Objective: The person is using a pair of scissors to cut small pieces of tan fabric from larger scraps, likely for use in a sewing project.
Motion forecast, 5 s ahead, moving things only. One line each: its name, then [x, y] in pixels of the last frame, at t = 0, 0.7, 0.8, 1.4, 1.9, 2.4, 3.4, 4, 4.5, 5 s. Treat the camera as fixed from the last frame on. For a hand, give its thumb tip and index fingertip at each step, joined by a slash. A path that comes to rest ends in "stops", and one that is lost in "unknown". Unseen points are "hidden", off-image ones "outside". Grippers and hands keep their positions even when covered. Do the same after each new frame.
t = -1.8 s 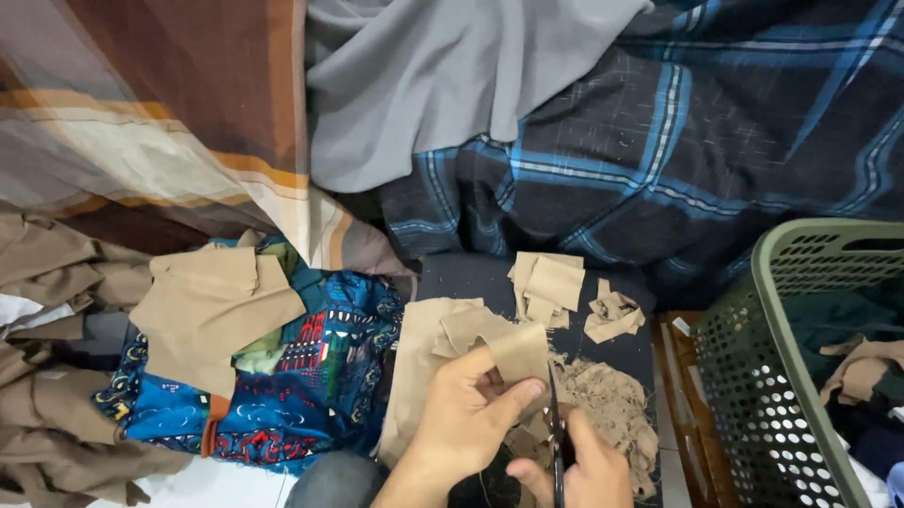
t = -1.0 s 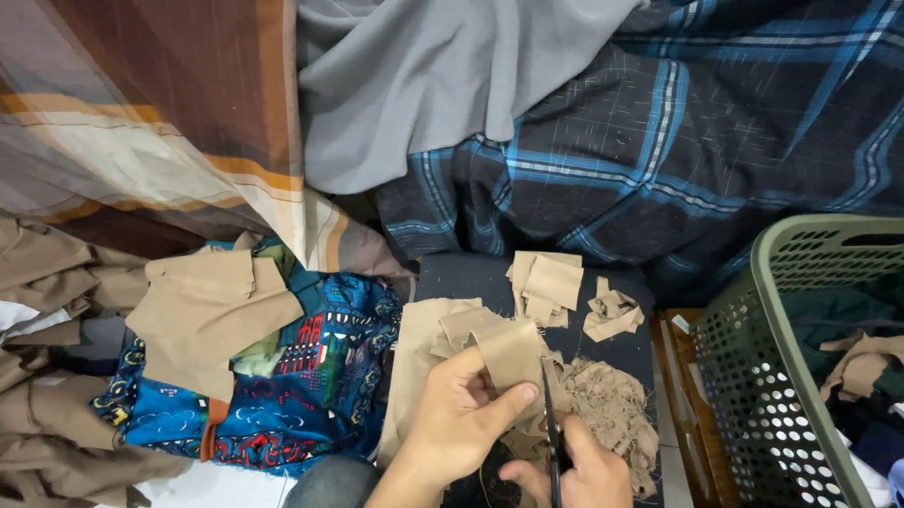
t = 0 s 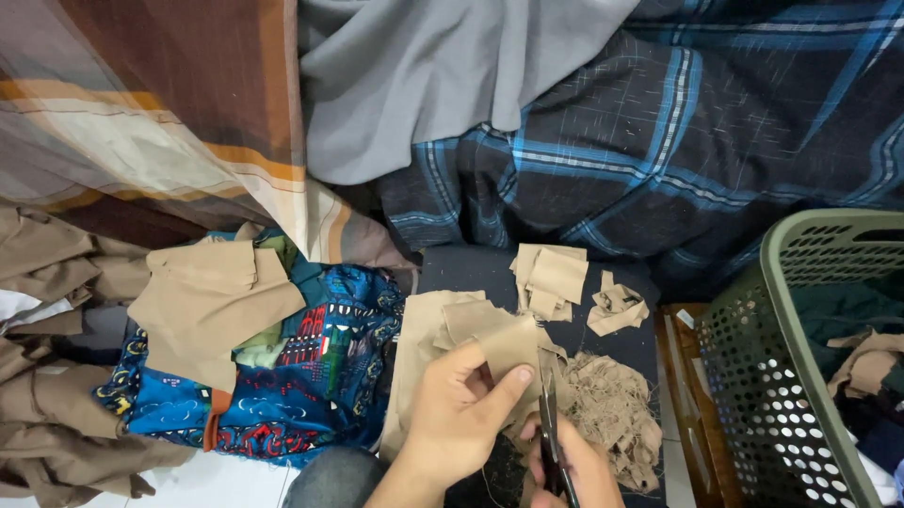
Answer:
left hand: [528, 370]/[530, 339] [528, 366]/[533, 341] [527, 367]/[532, 348] [529, 368]/[532, 350] [527, 368]/[534, 357] [526, 367]/[529, 356] [525, 367]/[530, 344] [513, 352]/[521, 331] [529, 367]/[534, 351] [537, 378]/[531, 386]
right hand: [525, 472]/[522, 436] [518, 449]/[518, 427] [524, 453]/[518, 427] [528, 457]/[517, 430] [516, 452]/[517, 430] [514, 450]/[519, 434] [493, 467]/[526, 437] [498, 464]/[518, 423] [524, 457]/[520, 421] [525, 457]/[520, 421]

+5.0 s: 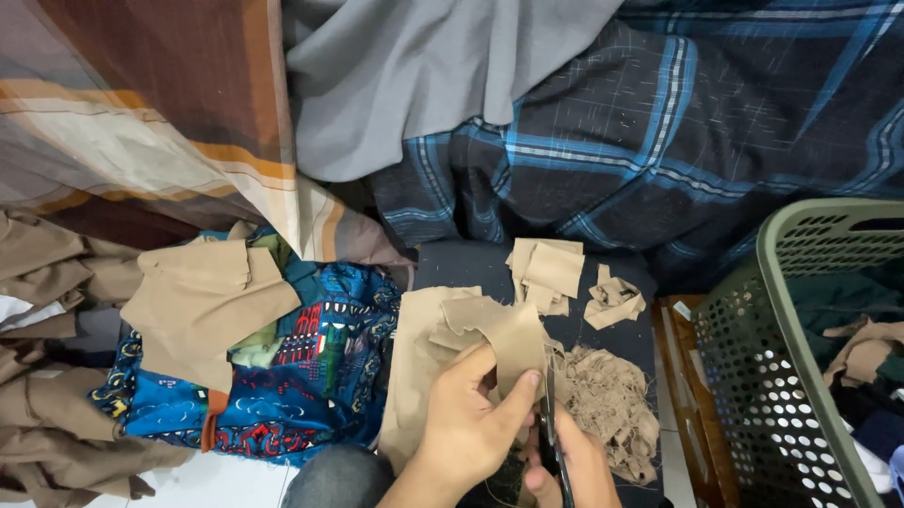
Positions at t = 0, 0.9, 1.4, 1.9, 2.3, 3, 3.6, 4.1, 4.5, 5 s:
small tan fabric piece: [516, 343] [517, 342] [515, 341] [510, 339] [507, 338] [482, 341] [497, 349] [521, 357] stops
left hand: [533, 374]/[527, 382] [534, 377]/[522, 392] [534, 376]/[532, 379] [530, 374]/[523, 386] [526, 373]/[520, 382] [499, 347]/[494, 325] [515, 363]/[509, 334] [535, 377]/[529, 388] [539, 381]/[539, 362] [538, 380]/[535, 376]
right hand: [522, 453]/[518, 417] [526, 446]/[520, 418] [524, 445]/[520, 419] [522, 448]/[523, 424] [508, 451]/[523, 428] [488, 474]/[524, 438] [507, 492]/[517, 430] [526, 457]/[522, 397] [530, 446]/[527, 389] [533, 444]/[525, 394]

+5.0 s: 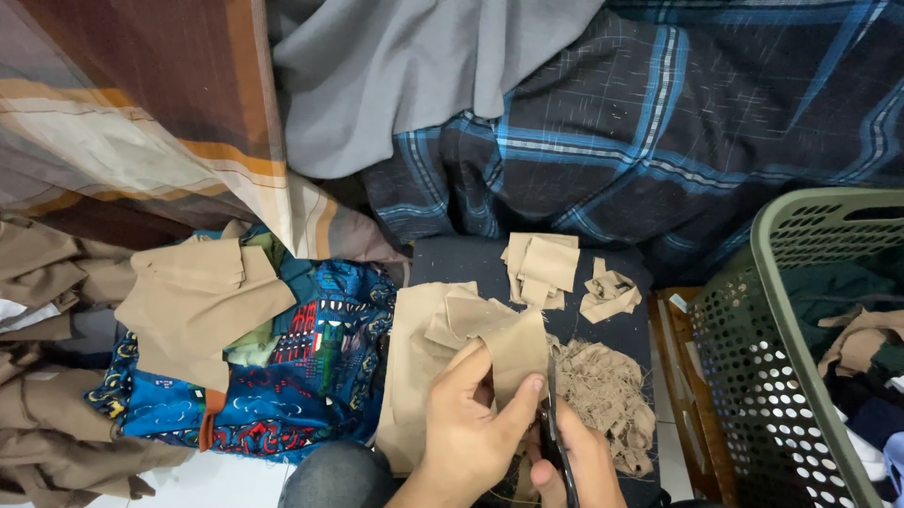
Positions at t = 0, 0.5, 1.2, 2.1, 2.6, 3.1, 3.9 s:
small tan fabric piece: [517, 350] [515, 348] [513, 346] [511, 346] [485, 354] [484, 356] [507, 360]
left hand: [532, 374]/[529, 371] [532, 375]/[523, 383] [531, 373]/[529, 375] [534, 374]/[525, 341] [492, 353]/[432, 314] [502, 355]/[499, 334] [529, 377]/[530, 352]
right hand: [528, 439]/[521, 389] [535, 442]/[517, 399] [526, 443]/[520, 418] [513, 441]/[520, 428] [493, 463]/[522, 432] [495, 485]/[523, 415] [524, 461]/[516, 385]

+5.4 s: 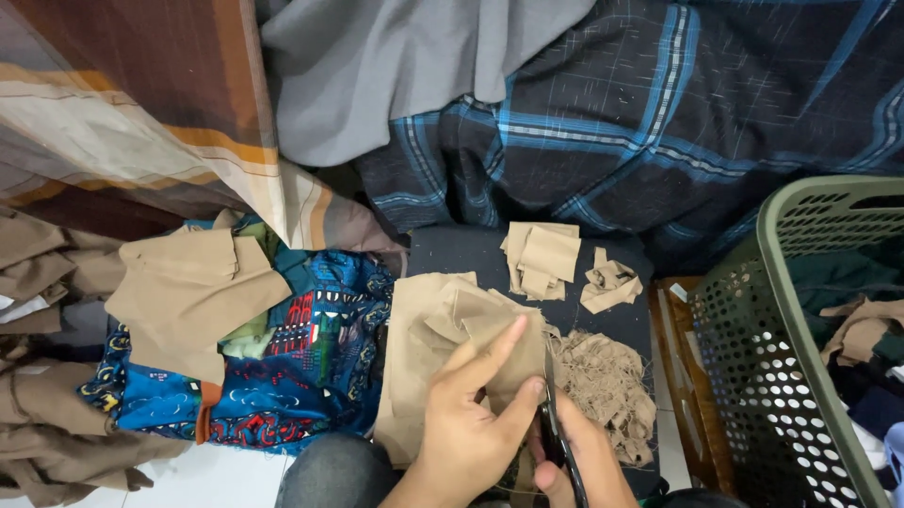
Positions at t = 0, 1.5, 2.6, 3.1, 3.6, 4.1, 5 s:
black-handled scissors: [551, 412] [550, 406] [615, 393] [594, 397] [565, 407] [545, 419] [541, 418]
small tan fabric piece: [511, 356] [514, 356] [513, 356] [509, 362] [493, 361] stops
left hand: [534, 380]/[521, 319] [536, 379]/[522, 318] [544, 383]/[521, 314] [524, 370]/[505, 312] [510, 360]/[478, 301] [518, 369]/[482, 304] [520, 373]/[488, 304]
right hand: [537, 451]/[509, 402] [539, 435]/[517, 410] [554, 407]/[563, 383] [539, 417]/[549, 385] [541, 448]/[530, 390] [532, 458]/[509, 375] [527, 456]/[511, 409]

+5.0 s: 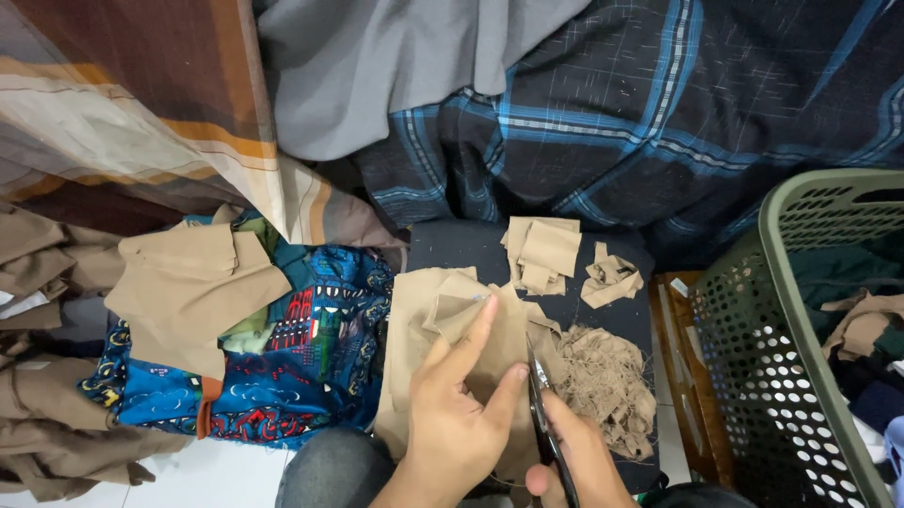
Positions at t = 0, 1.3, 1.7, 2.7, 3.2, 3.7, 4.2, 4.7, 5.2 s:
left hand: [520, 367]/[488, 299] [527, 375]/[494, 302] [517, 364]/[516, 329] [514, 362]/[488, 309] stops
right hand: [527, 450]/[511, 403] [521, 427]/[508, 365] [542, 437]/[511, 368] [520, 437]/[507, 393] [537, 448]/[504, 379] [540, 455]/[502, 390] [536, 450]/[505, 419] [524, 439]/[513, 415] [522, 431]/[520, 417]

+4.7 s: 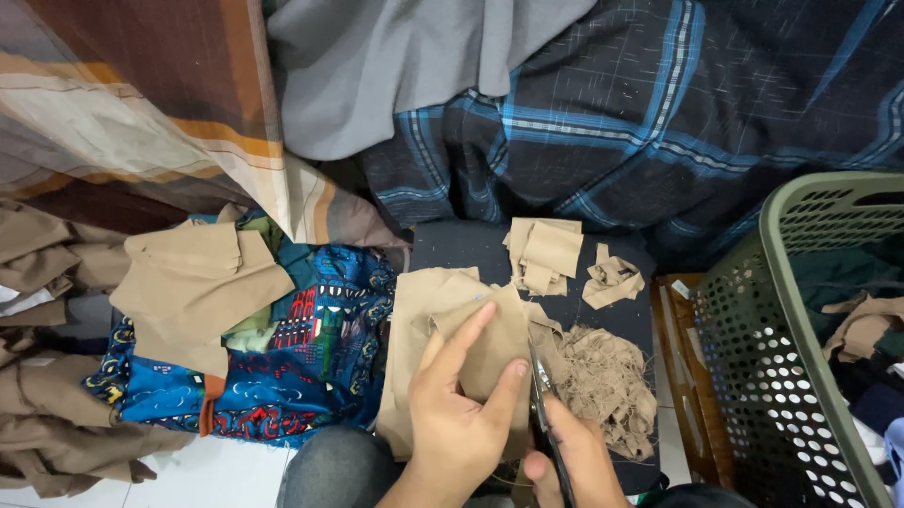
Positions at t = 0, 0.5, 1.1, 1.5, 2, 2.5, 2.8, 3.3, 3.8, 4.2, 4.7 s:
black-handled scissors: [538, 402] [540, 400] [605, 390] [589, 397] [581, 400] [569, 403] [545, 412] [554, 415] [557, 412] [556, 409] [555, 404]
small tan fabric piece: [490, 346] [491, 345] [513, 352] [499, 349] [493, 352] [485, 352] [487, 355] [505, 358] stops
left hand: [518, 360]/[490, 306] [519, 359]/[489, 306] [541, 373]/[520, 320] [521, 357]/[496, 305] [519, 358]/[506, 312] [516, 360]/[492, 301] [519, 365]/[497, 307] [535, 378]/[509, 311] stops
right hand: [526, 438]/[515, 414] [524, 429]/[522, 416] [548, 401]/[570, 364] [531, 412]/[550, 376] [532, 419]/[546, 378] [540, 419]/[534, 386] [537, 428]/[522, 382] [551, 441]/[550, 376] [554, 445]/[550, 373] [555, 445]/[552, 374] [556, 432]/[528, 374]

